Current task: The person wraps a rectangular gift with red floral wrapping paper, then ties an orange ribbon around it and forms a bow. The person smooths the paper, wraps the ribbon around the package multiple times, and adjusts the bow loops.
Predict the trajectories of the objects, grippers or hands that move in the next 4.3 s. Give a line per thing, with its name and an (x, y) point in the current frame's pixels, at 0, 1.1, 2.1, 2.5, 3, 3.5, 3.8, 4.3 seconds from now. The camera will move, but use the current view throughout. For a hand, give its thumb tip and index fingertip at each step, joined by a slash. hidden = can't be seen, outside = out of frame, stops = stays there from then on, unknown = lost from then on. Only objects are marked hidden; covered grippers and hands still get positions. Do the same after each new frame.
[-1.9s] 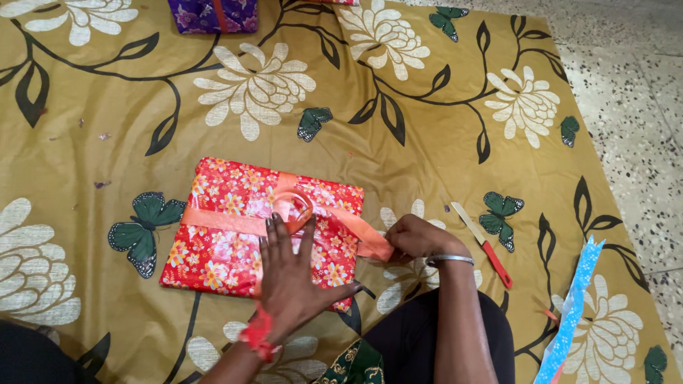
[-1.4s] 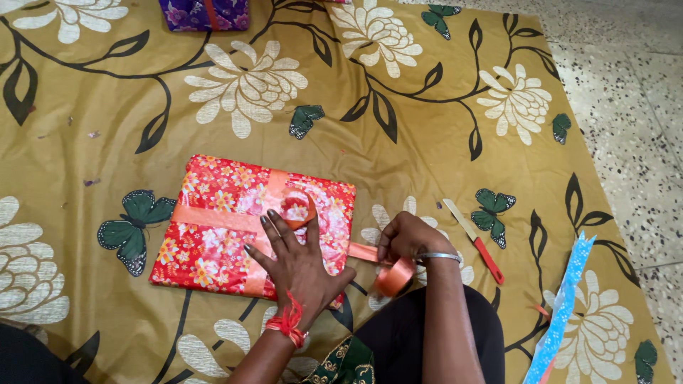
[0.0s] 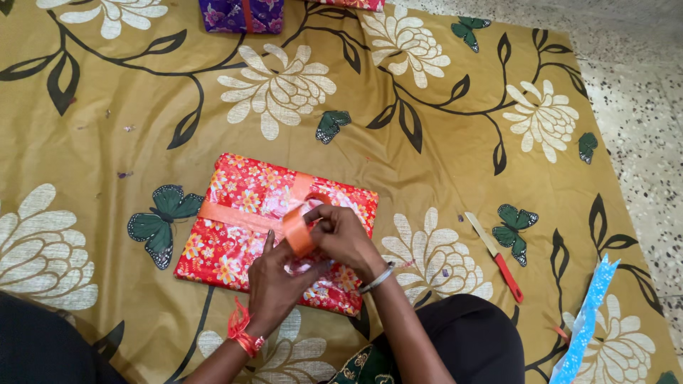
red floral wrapped gift: (280, 233) (280, 233) (280, 230) (280, 231) (266, 242) (267, 242) (270, 246) (273, 247)
orange satin ribbon: (299, 228) (298, 239) (295, 229) (299, 221) (273, 218) (273, 229) stops
left hand: (323, 267)/(314, 239) (312, 248)/(309, 239) (285, 228)/(270, 222) (283, 220)/(273, 223) (261, 221)/(250, 223) (277, 241)/(278, 238) (269, 243)/(262, 243) (264, 254)/(268, 261)
right hand: (311, 235)/(303, 226) (323, 239)/(326, 229) (333, 234)/(343, 233) (363, 237)/(376, 230) (357, 300)/(369, 288) (329, 224)/(324, 210) (294, 244)/(288, 230) (291, 247)/(288, 246)

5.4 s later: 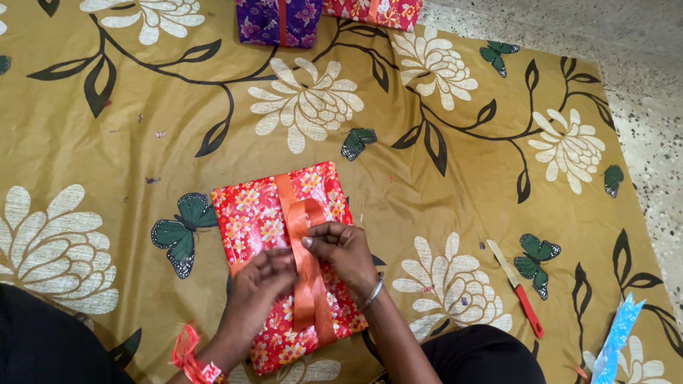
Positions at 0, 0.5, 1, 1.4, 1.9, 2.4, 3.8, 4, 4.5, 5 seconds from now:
left hand: (290, 273)/(291, 255) (287, 243)/(275, 227) (289, 238)/(289, 242) (286, 237)/(284, 238) (292, 244)/(298, 242) (291, 246)/(290, 242) (295, 244)/(295, 237) (293, 250)/(293, 242) stops
right hand: (308, 242)/(308, 235) (304, 245)/(302, 239) (299, 247)/(299, 239) (299, 269)/(301, 256) (297, 262)/(300, 260) (300, 265)/(309, 262) (300, 274)/(305, 276) (312, 269)/(315, 268) (347, 260)/(351, 246) (324, 243)/(320, 247)

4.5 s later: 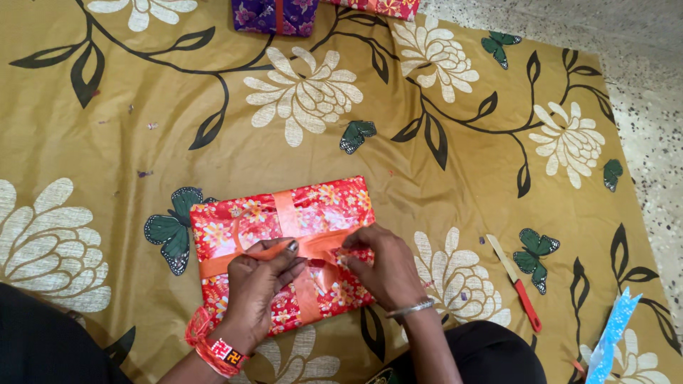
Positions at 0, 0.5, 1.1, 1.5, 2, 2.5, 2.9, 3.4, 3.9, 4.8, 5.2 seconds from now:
left hand: (289, 249)/(290, 243) (290, 250)/(292, 244) (257, 247)/(261, 252) (289, 230)/(277, 211) (320, 228)/(311, 227) (302, 237)/(287, 238) (292, 241)/(286, 242) (286, 255)/(287, 248) (289, 258)/(282, 255) (291, 257)/(287, 257) (286, 249)/(286, 246)
right hand: (345, 259)/(349, 245) (322, 241)/(318, 245) (312, 245)/(321, 254) (312, 246)/(321, 254) (313, 252)/(314, 251) (314, 252)/(324, 250) (310, 243)/(320, 238) (315, 238)/(319, 234) (304, 229)/(307, 226) (315, 267)/(312, 256) (300, 265)/(301, 243)

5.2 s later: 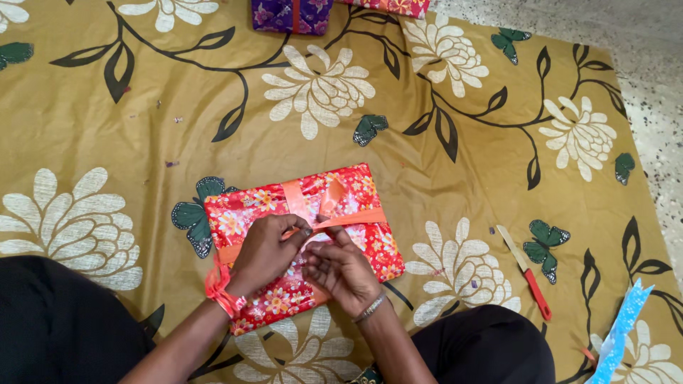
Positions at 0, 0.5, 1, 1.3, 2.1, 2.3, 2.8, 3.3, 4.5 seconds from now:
orange satin ribbon: (316, 227) (316, 234) (315, 235) (324, 237) (320, 247) (320, 245) (318, 249) (313, 242) (308, 242)
left hand: (306, 232)/(306, 230) (307, 233)/(309, 235) (307, 232)/(306, 233) (312, 232)/(311, 230) (317, 242)/(318, 246) (316, 238)/(318, 240) (306, 239)/(308, 231) (302, 230)/(306, 224) (285, 239)/(281, 238)
right hand: (319, 248)/(320, 228) (336, 253)/(338, 256) (389, 257)/(399, 247) (390, 276)/(394, 270) (330, 254)/(333, 254) (330, 251)/(334, 252) (337, 255)/(340, 255) (334, 262)/(322, 246) (335, 260)/(319, 246)

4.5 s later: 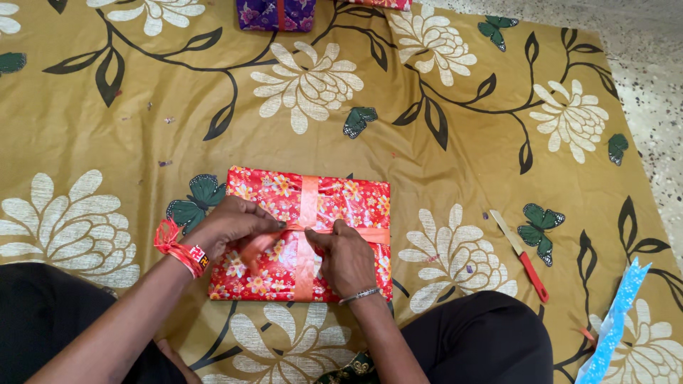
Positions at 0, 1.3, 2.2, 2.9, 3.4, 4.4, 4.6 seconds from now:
left hand: (277, 227)/(272, 227) (291, 243)/(285, 247) (288, 232)/(286, 237) (292, 232)/(291, 239) (290, 227)/(286, 230) (294, 229)/(296, 232) (293, 230)/(298, 232)
right hand: (324, 245)/(308, 232) (324, 243)/(308, 231) (323, 243)/(307, 230) (323, 236)/(324, 216) (330, 237)/(337, 228) (320, 246)/(316, 239) (316, 240)/(312, 233)

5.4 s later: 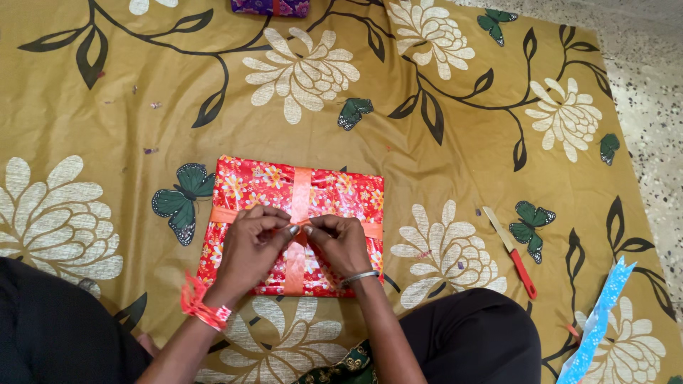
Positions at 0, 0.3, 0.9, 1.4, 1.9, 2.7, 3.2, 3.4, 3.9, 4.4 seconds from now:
left hand: (290, 233)/(290, 227) (287, 225)/(296, 225) (287, 221)/(295, 217) (294, 231)/(303, 222) (295, 230)/(295, 224) (295, 232)/(297, 225) stops
right hand: (308, 230)/(306, 228) (309, 232)/(305, 226) (311, 233)/(304, 226) (308, 232)/(309, 226) (308, 230)/(317, 216) (321, 222)/(324, 218) (312, 234)/(317, 232) (309, 236)/(313, 234) stops

